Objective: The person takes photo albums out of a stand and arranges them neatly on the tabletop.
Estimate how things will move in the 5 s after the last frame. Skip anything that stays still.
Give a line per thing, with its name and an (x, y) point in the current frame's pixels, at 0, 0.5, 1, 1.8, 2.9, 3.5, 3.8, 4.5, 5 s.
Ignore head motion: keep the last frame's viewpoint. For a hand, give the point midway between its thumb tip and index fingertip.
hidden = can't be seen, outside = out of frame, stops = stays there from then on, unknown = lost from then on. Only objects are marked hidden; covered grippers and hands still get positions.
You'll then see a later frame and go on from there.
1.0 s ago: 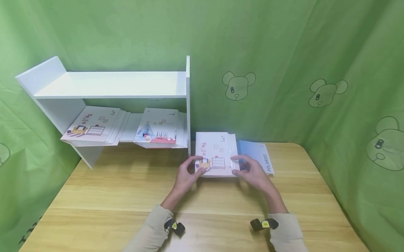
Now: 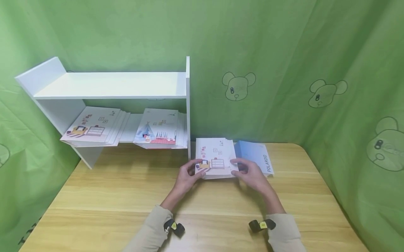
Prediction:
stack of white booklets with yellow desk and cabinet cover: (216, 157) (215, 158) (214, 159) (214, 160) (214, 163) stops
left hand: (214, 166) (213, 167) (212, 166) (210, 168) (210, 168) (204, 166) (198, 162) (187, 159) (174, 156)
right hand: (241, 166) (240, 166) (240, 167) (238, 170) (237, 167) (237, 157) (235, 152) (226, 148) (218, 147)

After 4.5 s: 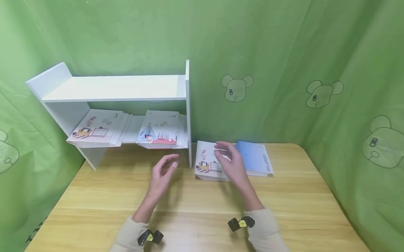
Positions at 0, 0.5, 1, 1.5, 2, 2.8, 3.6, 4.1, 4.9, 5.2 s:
left hand: (188, 159) (175, 155) (164, 151) (154, 150) (147, 146) (150, 138) (154, 136) (154, 138) (153, 142) (153, 144)
right hand: (226, 147) (218, 146) (210, 143) (206, 142) (200, 142) (196, 140) (192, 140) (189, 140) (190, 144) (189, 145)

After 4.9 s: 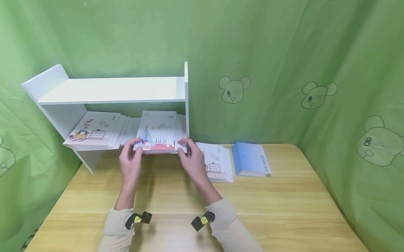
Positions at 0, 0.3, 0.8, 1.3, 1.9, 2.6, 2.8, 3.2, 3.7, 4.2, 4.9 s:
stack of white booklets with blue tent cover: (160, 131) (159, 132) (159, 134) (159, 135) (160, 137) (159, 142) (159, 143) (160, 147) (159, 152) (159, 156) (159, 161)
left hand: (152, 143) (151, 145) (151, 147) (150, 149) (152, 151) (151, 155) (152, 158) (151, 162) (150, 166) (150, 171) (150, 176)
right hand: (188, 145) (188, 147) (187, 145) (185, 147) (185, 148) (185, 153) (186, 154) (186, 159) (185, 163) (185, 166) (186, 173)

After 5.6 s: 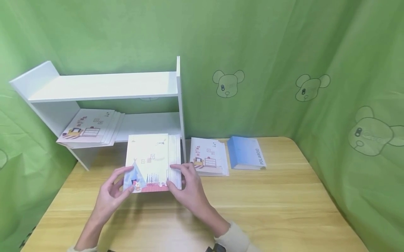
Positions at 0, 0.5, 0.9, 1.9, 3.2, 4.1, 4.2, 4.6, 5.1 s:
stack of white booklets with blue tent cover: (153, 162) (155, 164) (158, 166) (172, 166) (191, 167) (204, 170) (206, 170) (212, 171) (222, 173)
left hand: (143, 178) (146, 179) (149, 180) (164, 181) (184, 181) (198, 181) (200, 181) (206, 182) (215, 184)
right hand: (179, 174) (182, 175) (184, 177) (197, 177) (216, 179) (230, 181) (231, 181) (238, 183) (246, 185)

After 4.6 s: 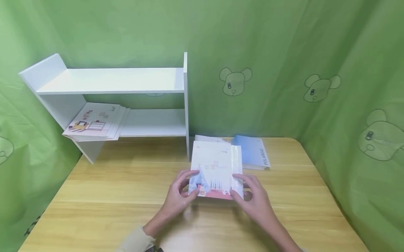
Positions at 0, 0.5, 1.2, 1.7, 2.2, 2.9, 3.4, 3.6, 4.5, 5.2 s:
stack of white booklets with blue tent cover: (216, 170) (225, 172) (233, 176) (242, 178) (250, 182) (256, 186) (259, 188) (259, 190) stops
left hand: (210, 181) (219, 183) (227, 185) (235, 187) (244, 190) (249, 194) (253, 197) (254, 198) (256, 200) (256, 200)
right hand: (241, 182) (250, 185) (258, 188) (267, 191) (277, 195) (281, 197) (286, 199) (286, 200) stops

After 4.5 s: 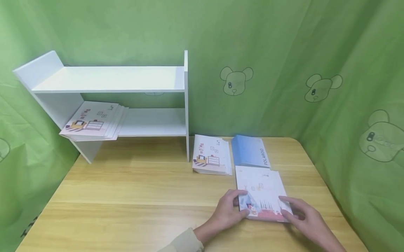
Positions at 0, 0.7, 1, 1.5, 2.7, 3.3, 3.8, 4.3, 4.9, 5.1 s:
left hand: (257, 201) (257, 201) (257, 201) (257, 201) (239, 187) (230, 177) (219, 168) (212, 163) (199, 157) (194, 157)
right hand: (289, 203) (289, 203) (289, 203) (288, 205) (278, 184) (272, 177) (263, 172) (257, 168) (242, 160) (239, 159)

